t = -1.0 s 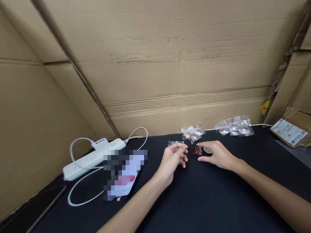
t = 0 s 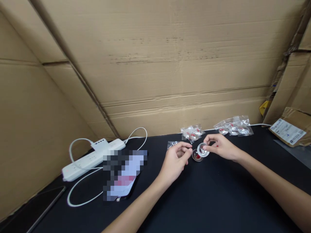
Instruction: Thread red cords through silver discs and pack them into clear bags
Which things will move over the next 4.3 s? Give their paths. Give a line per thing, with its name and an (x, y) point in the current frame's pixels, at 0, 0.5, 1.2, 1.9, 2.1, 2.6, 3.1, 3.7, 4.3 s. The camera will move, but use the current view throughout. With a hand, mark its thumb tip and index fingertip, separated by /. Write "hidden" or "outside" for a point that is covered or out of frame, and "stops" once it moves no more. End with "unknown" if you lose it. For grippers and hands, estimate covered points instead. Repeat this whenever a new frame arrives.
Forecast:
silver disc: (203, 150) (195, 156) (193, 155) (193, 155) (193, 155) (192, 155) (193, 153) (194, 151) (196, 151)
short red cord: hidden hidden (214, 146) (204, 144) (205, 142) (203, 141) (194, 153) (200, 151) (201, 150)
left hand: (194, 149)/(193, 148) (195, 153)/(195, 160) (193, 152)/(193, 159) (193, 152)/(193, 159) (193, 152)/(192, 159) (193, 152)/(193, 158) (194, 150)/(196, 158) (197, 151)/(199, 154) (198, 154)/(197, 153)
right hand: (202, 148)/(205, 148) (202, 148)/(205, 151) (211, 147)/(214, 148) (204, 146)/(205, 144) (205, 141)/(206, 142) (203, 142)/(201, 145) (197, 153)/(190, 157) (199, 152)/(197, 157) (199, 151)/(196, 155)

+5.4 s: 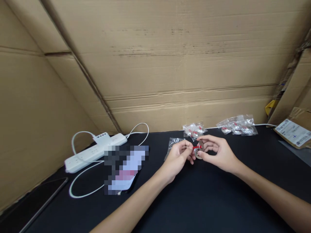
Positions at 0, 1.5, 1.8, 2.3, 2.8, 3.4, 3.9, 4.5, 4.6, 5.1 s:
silver disc with red cord: (199, 155) (204, 154) (207, 155) (198, 150) (199, 151) (201, 152) (197, 151) (197, 146) stops
silver disc: (201, 146) (212, 138) (213, 139) (210, 142) (209, 142) (202, 150) (198, 150) (198, 145) stops
short red cord: (197, 148) (211, 139) (212, 140) (210, 143) (209, 141) hidden hidden hidden hidden hidden
left hand: (198, 146)/(194, 151) (204, 154)/(203, 151) (205, 155)/(207, 155) (205, 148)/(205, 150) (201, 146)/(206, 150) (195, 144)/(205, 146) (194, 145)/(203, 148) (197, 145)/(202, 144) (197, 145)/(201, 143) (197, 143)/(199, 140)
right hand: (198, 154)/(196, 141) (211, 137)/(211, 137) (213, 140)/(212, 138) (209, 140)/(208, 141) (208, 143)/(206, 139) (208, 150)/(199, 142) (203, 154)/(195, 147) (202, 152)/(196, 143) (203, 152)/(196, 143) (204, 151)/(199, 140)

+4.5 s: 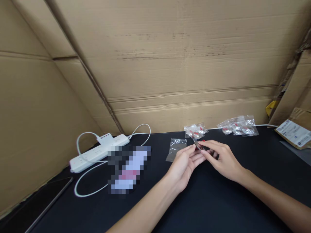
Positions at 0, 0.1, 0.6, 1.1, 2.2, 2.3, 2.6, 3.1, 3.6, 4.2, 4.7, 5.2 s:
silver disc with red cord: (198, 146) (198, 146) (200, 145) (201, 144) (203, 147) (203, 147) (203, 147) (204, 149) (202, 148) (205, 142) (202, 147) (207, 142)
silver disc: (199, 146) (199, 145) (201, 145) (202, 144) (203, 146) (203, 146) (203, 146) (204, 148) (202, 146) (205, 142) (202, 146) (207, 141)
clear plastic bag: (176, 149) (176, 149) (176, 149) (176, 149) (176, 149) (176, 149) (176, 149) (176, 149) (176, 149) (178, 151) (188, 158) (194, 158)
left hand: (198, 145)/(203, 144) (198, 145)/(202, 143) (198, 143)/(199, 140) (200, 143)/(198, 145) (198, 142)/(204, 146) (198, 142)/(204, 147) (198, 142)/(203, 146) (199, 144)/(202, 147) (197, 142)/(200, 150) (176, 141)/(171, 144) (187, 149)/(187, 145) (197, 148)/(200, 143)
right hand: (203, 152)/(197, 143) (204, 152)/(197, 143) (205, 151)/(199, 140) (205, 150)/(201, 140) (205, 155)/(208, 151) (205, 155)/(208, 151) (205, 153)/(206, 150) (207, 155)/(206, 154) (206, 153)/(205, 154) (208, 147)/(209, 148) (208, 150)/(208, 152) (210, 147)/(211, 148)

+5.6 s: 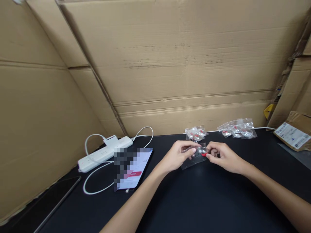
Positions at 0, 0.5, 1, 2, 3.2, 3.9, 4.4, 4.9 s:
silver disc with red cord: (203, 151) (200, 153) (200, 152) (201, 160) (203, 154) (203, 157) (204, 162) (201, 163)
silver disc: (203, 151) (200, 153) (200, 152) (201, 160) (203, 154) (203, 157) (204, 162) (201, 163)
clear plastic bag: (193, 159) (197, 161) (200, 163) (200, 158) (203, 150) (203, 153) (204, 159) (202, 160)
left hand: (199, 150)/(203, 147) (205, 159)/(207, 152) (207, 156)/(204, 150) (203, 148)/(196, 147) (200, 152)/(200, 149) (201, 148)/(203, 151) (199, 147)/(201, 148) (198, 146)/(199, 148)
right hand: (207, 155)/(208, 157) (206, 157)/(206, 157) (205, 153)/(205, 154) (207, 150)/(205, 139) (208, 155)/(209, 158) (207, 148)/(206, 148) (208, 146)/(206, 145) (209, 147)/(205, 146)

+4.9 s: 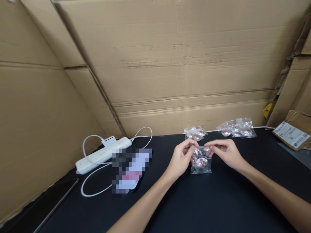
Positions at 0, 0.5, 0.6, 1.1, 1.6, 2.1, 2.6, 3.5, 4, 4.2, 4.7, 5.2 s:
silver disc with red cord: (201, 163) (202, 163) (203, 162) (204, 167) (206, 172) (205, 174) (206, 174) (205, 146) hidden hidden hidden hidden
silver disc: (201, 163) (202, 163) (203, 162) (204, 167) (206, 172) (205, 174) (206, 174) (205, 146) hidden hidden hidden hidden
clear plastic bag: (201, 161) (202, 159) (203, 159) (204, 164) (206, 169) (204, 171) (206, 171) (208, 143) (237, 126) stops
left hand: (198, 146)/(199, 148) (196, 147)/(198, 150) (197, 148)/(198, 151) (202, 151)/(202, 153) (203, 154)/(204, 163) (198, 158)/(198, 166) (199, 158)/(199, 165) (196, 145)/(195, 142) (197, 147)/(197, 150) (197, 148)/(197, 151) (198, 154)/(199, 152) (193, 144)/(190, 145)
right hand: (209, 147)/(204, 146) (208, 147)/(204, 145) (207, 148)/(203, 143) (204, 151)/(204, 151) (204, 155)/(204, 159) (206, 157)/(206, 162) (202, 159)/(202, 163) (211, 145)/(212, 146) (235, 131)/(240, 128) (235, 131)/(240, 125) (223, 137)/(221, 129) (200, 149)/(196, 144)

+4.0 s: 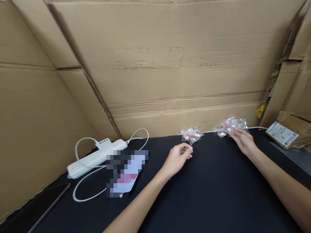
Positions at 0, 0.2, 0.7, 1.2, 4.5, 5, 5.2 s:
clear bag of discs and cords: (192, 135) (192, 135) (192, 135) (192, 135) (194, 142) stops
left hand: (193, 148)/(194, 151) (193, 149)/(194, 152) (195, 155)/(195, 153) (190, 145)/(187, 146) stops
right hand: (231, 131)/(235, 128) (231, 132)/(235, 126) (219, 138)/(217, 129) (197, 150)/(192, 145) unknown

